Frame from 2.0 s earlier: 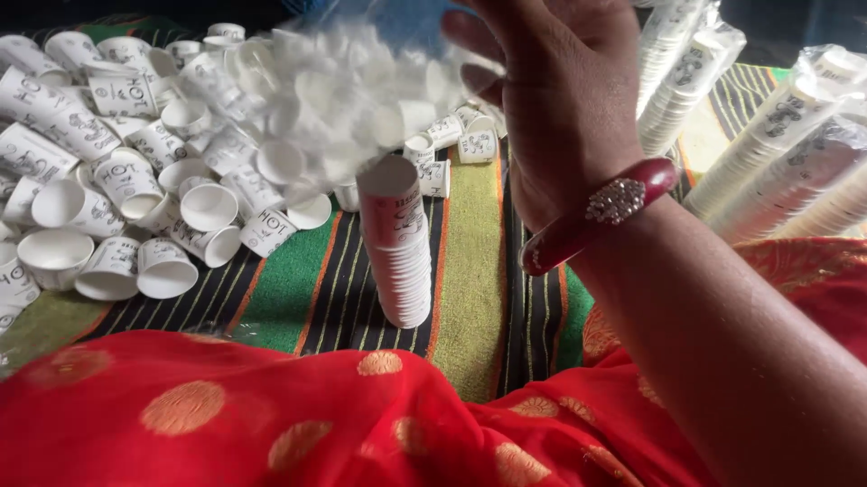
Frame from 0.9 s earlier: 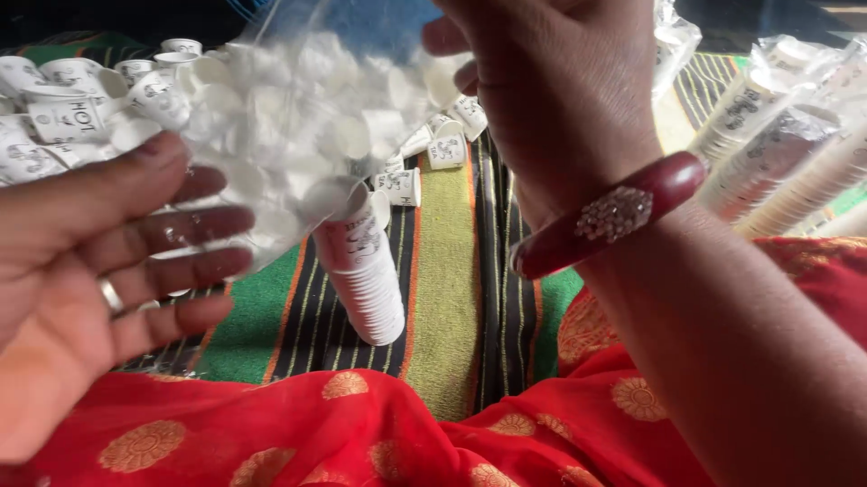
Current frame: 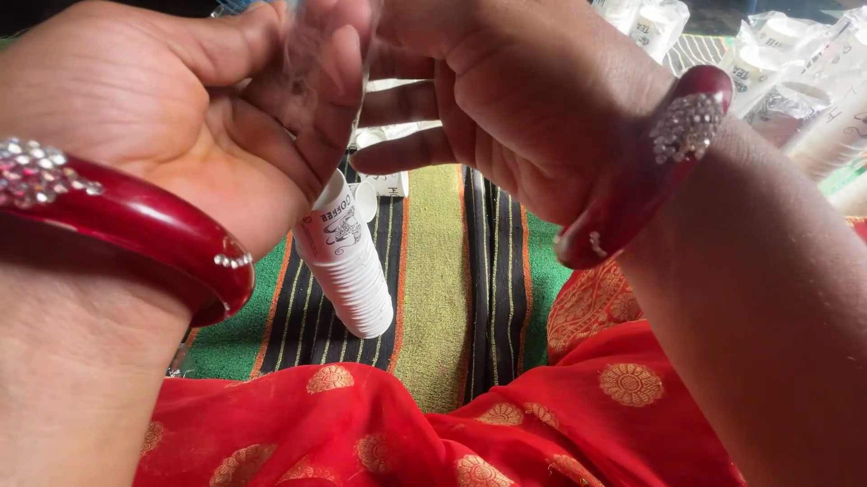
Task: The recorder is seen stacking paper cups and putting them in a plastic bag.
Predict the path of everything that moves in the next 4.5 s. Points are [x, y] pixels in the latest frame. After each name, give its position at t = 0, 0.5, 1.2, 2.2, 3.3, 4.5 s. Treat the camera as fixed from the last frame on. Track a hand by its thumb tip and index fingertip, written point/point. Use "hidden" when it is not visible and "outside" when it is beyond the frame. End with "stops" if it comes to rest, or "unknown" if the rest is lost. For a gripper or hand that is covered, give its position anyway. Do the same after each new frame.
stack of white paper cups: [344, 260] [344, 260] [344, 260] [344, 260] [330, 243] [340, 254]
clear plastic sleeve bag: [329, 41] [396, 36] [506, 79] [294, 116] [303, 145] [340, 222]
left hand: outside [276, 61]/[285, 80] [267, 149]/[268, 171] [291, 249]/[303, 269] [380, 290]/[328, 258] [386, 284]/[329, 242]
right hand: [361, 15]/[330, 27] [409, 30]/[382, 26] [377, 147]/[370, 160] [363, 214]/[360, 223] [380, 281]/[384, 209] [368, 326]/[375, 270]

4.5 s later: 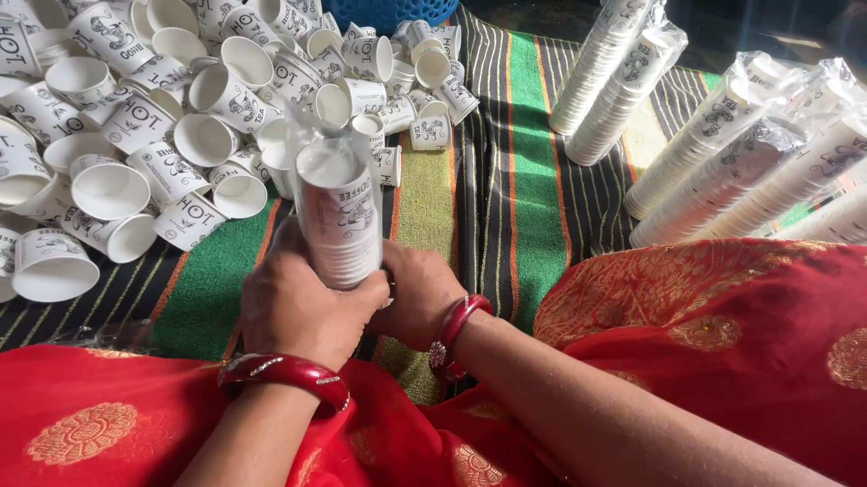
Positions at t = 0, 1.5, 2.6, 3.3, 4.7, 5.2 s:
stack of white paper cups: [343, 241] [259, 184] [430, 184] [381, 137] [366, 199] [204, 240]
clear plastic sleeve bag: [336, 210] [254, 184] [426, 188] [378, 140] [365, 200] [205, 240]
left hand: [380, 275]/[324, 228] [377, 268]/[370, 250] [327, 266]/[327, 259] [291, 254]/[312, 225] [340, 293]/[320, 272] [295, 234]/[279, 235]
right hand: [355, 317]/[365, 261] [404, 224]/[334, 249] [370, 200]/[399, 180] [298, 256]/[321, 221] [318, 261]/[332, 241] [281, 343]/[327, 242]

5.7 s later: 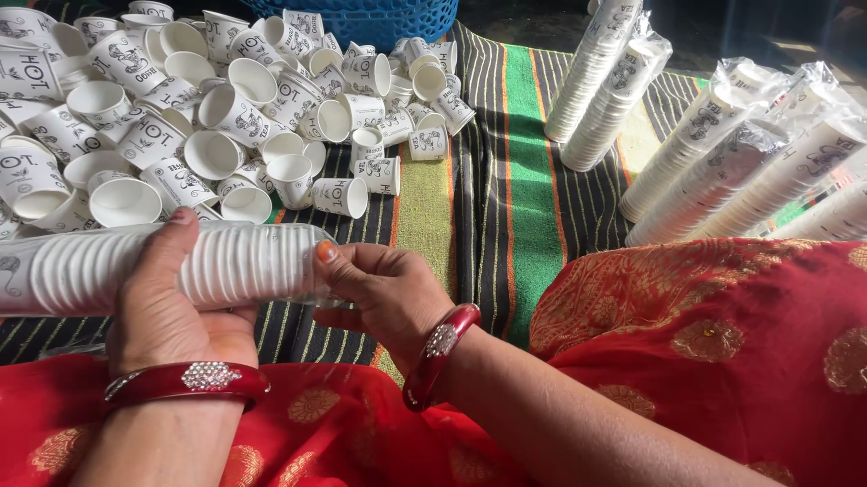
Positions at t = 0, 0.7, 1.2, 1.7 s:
stack of white paper cups: [156, 268] [153, 261] [175, 259] [185, 267]
clear plastic sleeve bag: [160, 268] [157, 261] [175, 259] [185, 267]
left hand: [194, 217]/[194, 211] [230, 228]/[228, 224] [266, 232]/[258, 229] [149, 214]/[185, 218]
right hand: [325, 251]/[315, 274] [331, 280]/[334, 279] [323, 258]/[354, 216] [345, 239]/[349, 208]

